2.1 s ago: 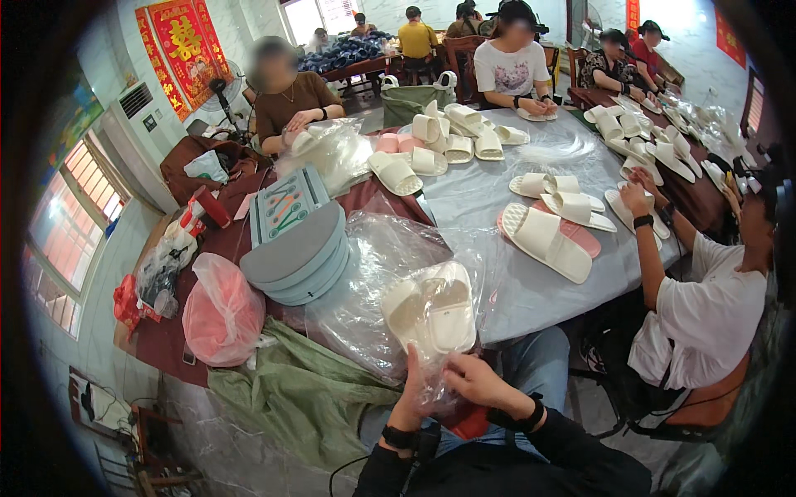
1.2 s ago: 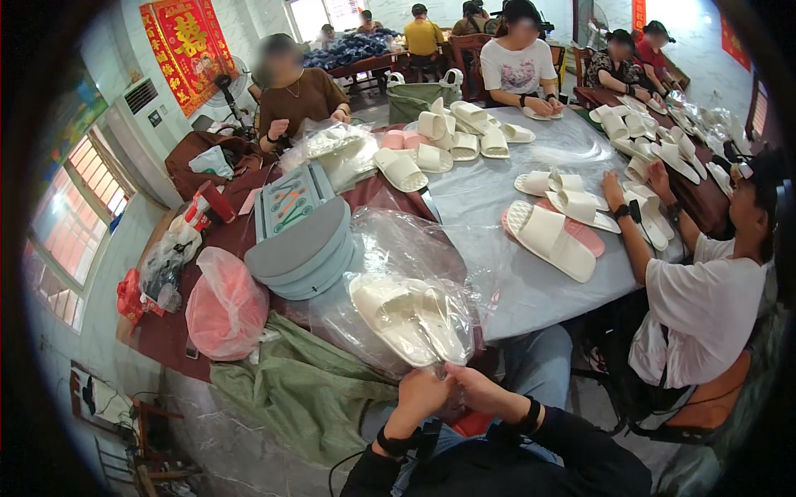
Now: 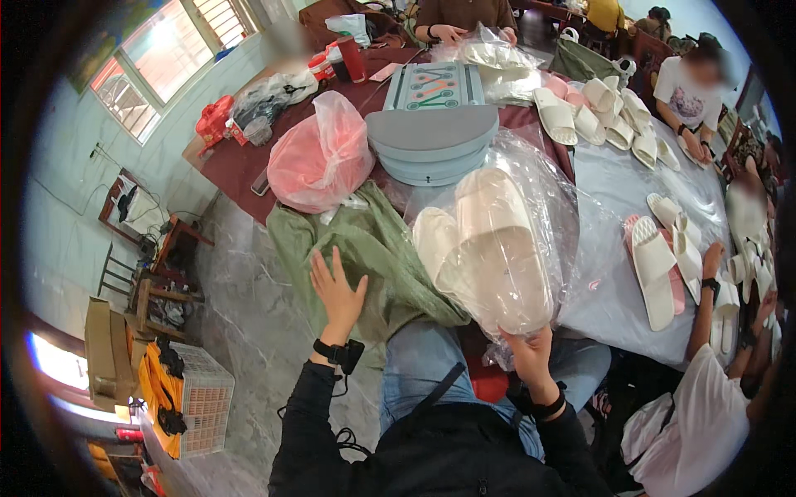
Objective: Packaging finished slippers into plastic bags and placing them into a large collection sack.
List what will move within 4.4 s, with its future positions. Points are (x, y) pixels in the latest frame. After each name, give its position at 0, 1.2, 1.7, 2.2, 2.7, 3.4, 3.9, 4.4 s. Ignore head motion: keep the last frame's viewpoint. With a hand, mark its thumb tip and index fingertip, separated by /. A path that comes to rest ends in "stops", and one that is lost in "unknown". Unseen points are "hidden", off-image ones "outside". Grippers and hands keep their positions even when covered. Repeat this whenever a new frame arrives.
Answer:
bagged pair of white slippers: (490, 255) (356, 284) hidden hidden hidden hidden hidden hidden
green woven sack: (363, 263) (362, 265) (352, 286) (361, 276) stops
left hand: (365, 277)/(334, 247) (326, 336)/(324, 334) (310, 334)/(311, 332) (412, 331)/(414, 312) (495, 303)/(502, 274) (474, 292)/(475, 270) stops
right hand: (501, 329)/(512, 305) (396, 329)/(396, 296) (387, 367)/(401, 354) (478, 298)/(486, 274) (499, 303)/(508, 281) (582, 278)/(599, 263) (660, 259)/(685, 274) (682, 270)/(696, 278)

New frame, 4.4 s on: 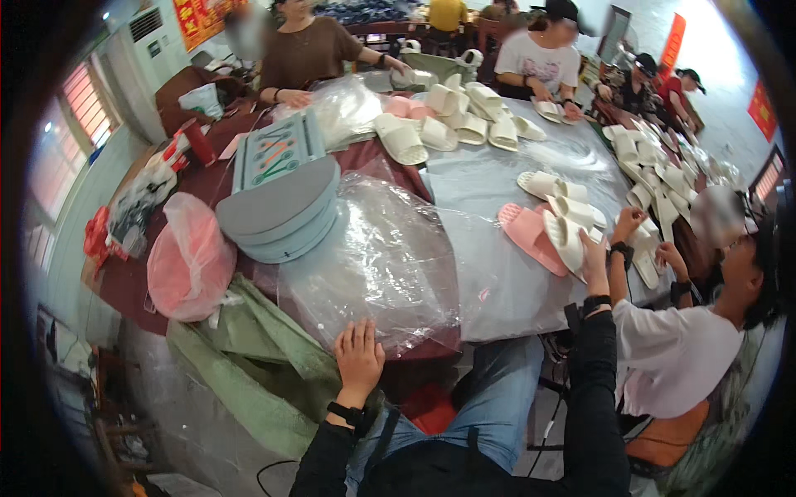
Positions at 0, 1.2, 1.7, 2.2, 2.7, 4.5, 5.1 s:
pair of white slippers: (573, 235) (441, 356) (452, 377) (461, 350) (442, 321) (412, 293) (417, 294)
clear plastic bag: (371, 263) (369, 265) (373, 266) (404, 274) (419, 270) (396, 274) (415, 290)
left hand: (379, 345)/(372, 323) (372, 340)/(368, 320) (394, 336)/(396, 312) (438, 365)/(448, 342) (419, 350)/(388, 315) (388, 354)/(366, 322) (387, 348)/(380, 327)
right hand: (580, 232)/(599, 230) (472, 339)/(458, 338) (484, 366)/(465, 365) (479, 357)/(470, 328) (458, 326)/(448, 308) (448, 352)/(433, 321) (423, 359)/(431, 317)

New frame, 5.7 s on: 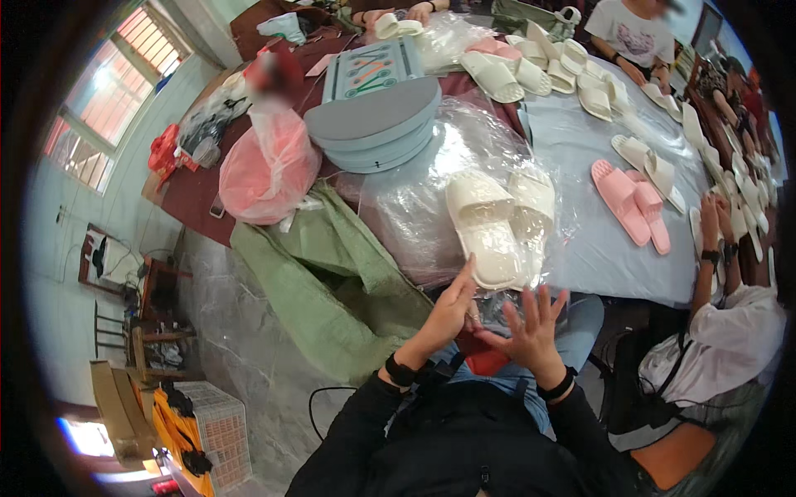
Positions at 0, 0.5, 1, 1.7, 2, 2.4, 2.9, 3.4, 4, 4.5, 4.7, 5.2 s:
green woven sack: (328, 283) (328, 283) (335, 302) (331, 284) (348, 286) (364, 290) (337, 263) stops
pair of white slippers: (501, 229) (503, 236) (409, 259) hidden hidden hidden hidden hidden hidden hidden hidden hidden
clear plastic bag: (501, 234) (505, 242) (422, 269) hidden hidden hidden hidden hidden hidden hidden hidden hidden
pair of pink slippers: (631, 205) (631, 205) (631, 205) (631, 205) (631, 205) (631, 205) (631, 205) (631, 205) (637, 211) (640, 217) (636, 213) (619, 234)
left hand: (472, 280)/(470, 257) (476, 334)/(476, 286) (381, 365)/(365, 339) (385, 368)/(370, 359) (411, 331)/(412, 323) (438, 337)/(446, 329) (452, 288)/(461, 264) (472, 254)/(469, 226) stops
right hand: (487, 328)/(504, 292) (531, 294)/(528, 262) (489, 318)/(486, 290) (397, 299)/(390, 283) (572, 459)/(568, 467) (635, 491)/outside (550, 412)/(530, 393) (597, 200)/(611, 192) (617, 207)/(636, 206) (624, 206)/(634, 206) (622, 205)/(630, 207) (629, 219)/(617, 219)

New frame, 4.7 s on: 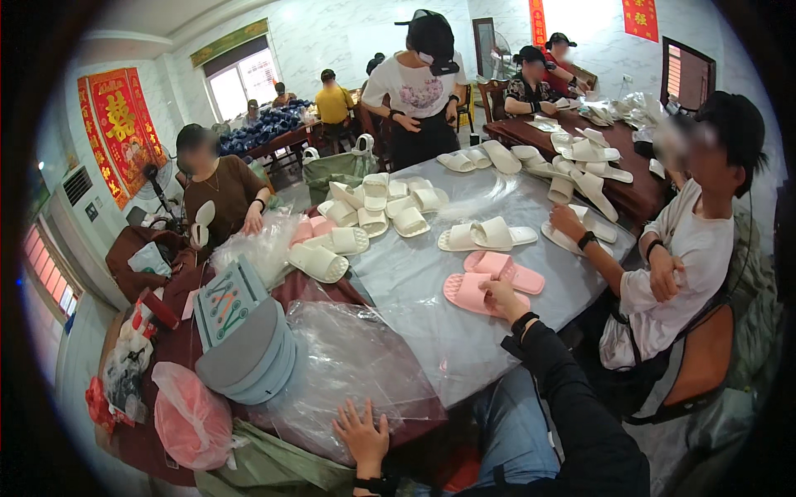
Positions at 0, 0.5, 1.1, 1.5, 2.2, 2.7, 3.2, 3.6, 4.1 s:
pair of pink slippers: (494, 283) (490, 313) (472, 328) (483, 345) (478, 393) (469, 397) (461, 403) (459, 417) (461, 422)
left hand: (385, 418)/(367, 401) (387, 416)/(371, 399) (386, 415)/(370, 398) (391, 423)/(381, 403) (413, 401)/(401, 382) (358, 423)/(343, 413) (369, 429)/(355, 412) (376, 407)/(374, 401) (364, 390)/(371, 392)
right hand: (480, 285)/(489, 279) (492, 292)/(483, 300) (491, 302)/(475, 310) (530, 332)/(504, 332) (514, 371)/(494, 376) (503, 374)/(483, 379) (494, 380)/(475, 385) (489, 392)/(472, 401) (489, 400)/(473, 412)

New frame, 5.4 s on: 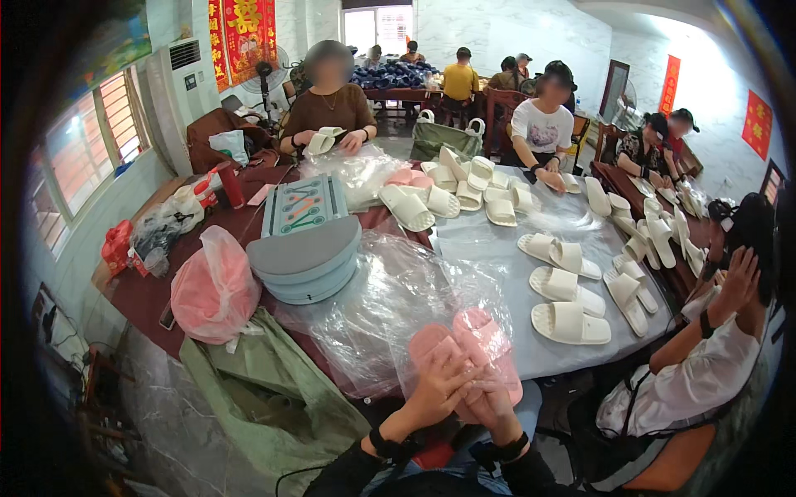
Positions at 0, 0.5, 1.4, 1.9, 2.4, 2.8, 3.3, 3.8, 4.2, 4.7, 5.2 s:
pair of pink slippers: (465, 360) (446, 350) (436, 337) (436, 334) (431, 334) (433, 341) (351, 382) (248, 388) hidden hidden hidden
clear plastic bag: (450, 329) (444, 331) (438, 333) (440, 333) (437, 340) (436, 351) (361, 390) (252, 394) hidden hidden hidden
left hand: (466, 386)/(475, 364) (420, 357)/(410, 342) (416, 362)/(422, 355) (422, 367)/(424, 357) (433, 367)/(431, 356) (434, 399)/(438, 384) (255, 423)/(214, 425) (219, 421)/(219, 422) (234, 400)/(222, 397) (418, 384)/(426, 364) (407, 389)/(408, 373)
right hand: (479, 381)/(471, 363) (476, 356)/(458, 345) (447, 373)/(444, 352) (424, 378)/(431, 353) (452, 418)/(457, 368) (465, 375)/(462, 351) (416, 400)/(418, 383) (294, 430)/(291, 393) (355, 387)/(354, 362) (516, 322)/(541, 312) (574, 286)/(579, 283)

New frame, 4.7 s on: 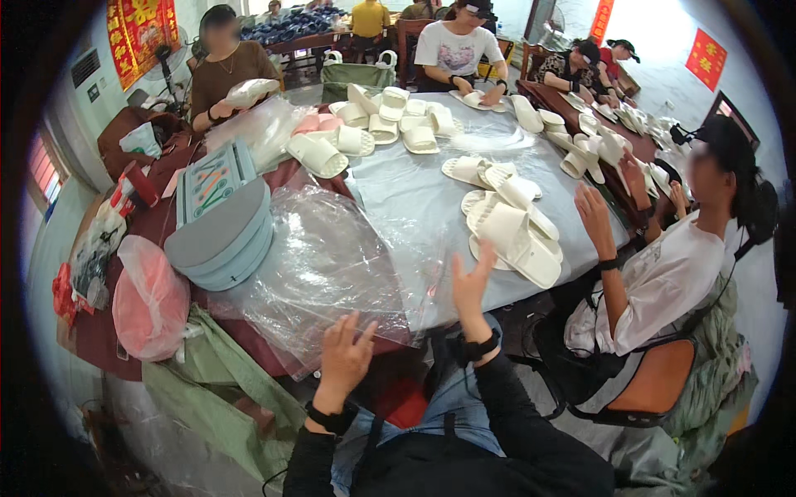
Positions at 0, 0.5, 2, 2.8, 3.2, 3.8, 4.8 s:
pair of white slippers: (520, 230) (510, 216) (409, 375) (406, 344) (404, 335) (342, 332) (185, 446)
clear plastic bag: (317, 273) (317, 273) (318, 277) (331, 277) (339, 276) (361, 269) (333, 322)
left hand: (368, 343)/(370, 320) (359, 349)/(355, 332) (353, 323)/(352, 318) (378, 338)/(381, 326) (384, 337)/(388, 322) (369, 336)/(335, 325) (333, 335)/(332, 317)
right hand: (457, 257)/(483, 242) (515, 209)/(521, 205) (481, 346)/(463, 350) (490, 303)/(465, 306) (474, 311)/(452, 313) (430, 308)/(418, 298) (386, 358)/(380, 339)

